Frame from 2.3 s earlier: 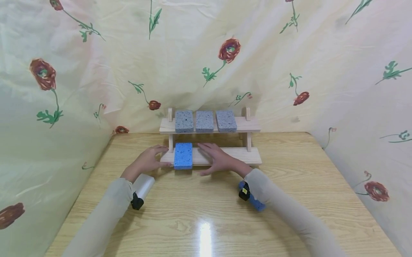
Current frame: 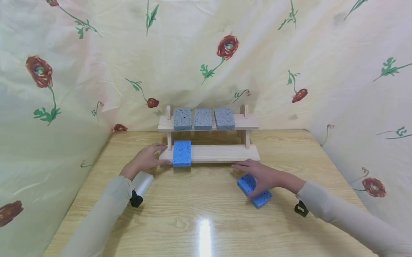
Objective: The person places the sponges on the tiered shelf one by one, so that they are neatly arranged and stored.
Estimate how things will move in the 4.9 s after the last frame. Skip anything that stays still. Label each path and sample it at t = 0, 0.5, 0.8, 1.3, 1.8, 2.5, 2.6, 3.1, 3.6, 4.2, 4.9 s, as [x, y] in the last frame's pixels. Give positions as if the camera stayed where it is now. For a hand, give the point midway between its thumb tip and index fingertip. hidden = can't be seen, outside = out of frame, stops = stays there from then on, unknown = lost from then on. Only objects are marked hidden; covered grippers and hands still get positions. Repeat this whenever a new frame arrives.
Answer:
blue sponge: [254, 191] [254, 191] [254, 191] [254, 191] [254, 190] [248, 188] [246, 188] [240, 186] [236, 183] [230, 178] [228, 174]
right hand: [246, 182] [252, 187] [254, 188] [257, 190] [258, 190] [252, 188] [251, 187] [244, 185] [240, 181] [235, 177] [233, 173]

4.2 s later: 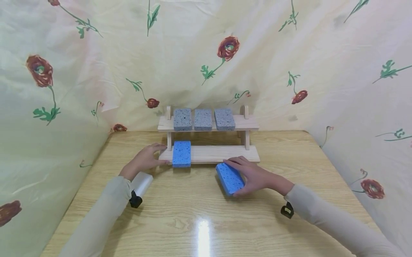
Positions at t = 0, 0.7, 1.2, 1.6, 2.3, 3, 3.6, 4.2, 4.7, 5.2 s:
blue sponge: [230, 178] [228, 175] [227, 172] [224, 169] [220, 164] [215, 160] [212, 156] [209, 154] [207, 153] [205, 153]
right hand: [235, 177] [232, 174] [231, 171] [229, 168] [224, 163] [220, 160] [215, 156] [213, 154] [210, 153] [209, 152]

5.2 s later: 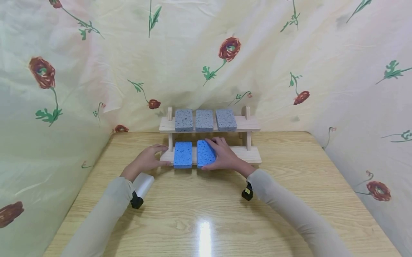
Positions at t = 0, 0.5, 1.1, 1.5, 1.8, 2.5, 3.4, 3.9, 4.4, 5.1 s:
right hand: [210, 153] [210, 153] [209, 153] [209, 153] [209, 153] [210, 153] [210, 154] [210, 153] [202, 158] [176, 183]

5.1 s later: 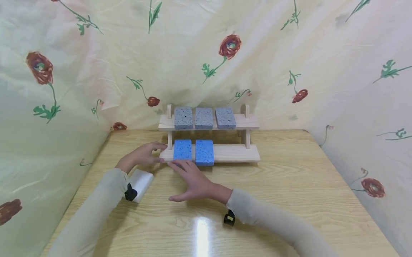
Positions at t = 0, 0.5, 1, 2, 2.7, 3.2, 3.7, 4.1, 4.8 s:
white sponge: [139, 186] [139, 186] [139, 186] [137, 185] [137, 185] [141, 187] [145, 187] [149, 189] [159, 189]
right hand: [176, 181] [163, 187] [155, 188] [146, 186] [146, 186] [151, 187] [156, 186] [161, 187] [171, 187]

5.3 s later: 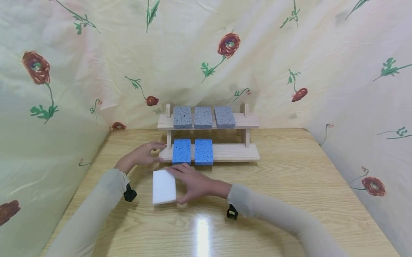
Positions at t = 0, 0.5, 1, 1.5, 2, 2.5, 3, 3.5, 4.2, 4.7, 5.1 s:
white sponge: [164, 187] [171, 180] [178, 171] [186, 164] [193, 162] [199, 159] [205, 157] [211, 154] [220, 152] [226, 152] [230, 153]
right hand: [177, 184] [184, 178] [191, 170] [200, 164] [206, 161] [212, 159] [218, 157] [224, 155] [233, 153] [239, 152] [243, 153]

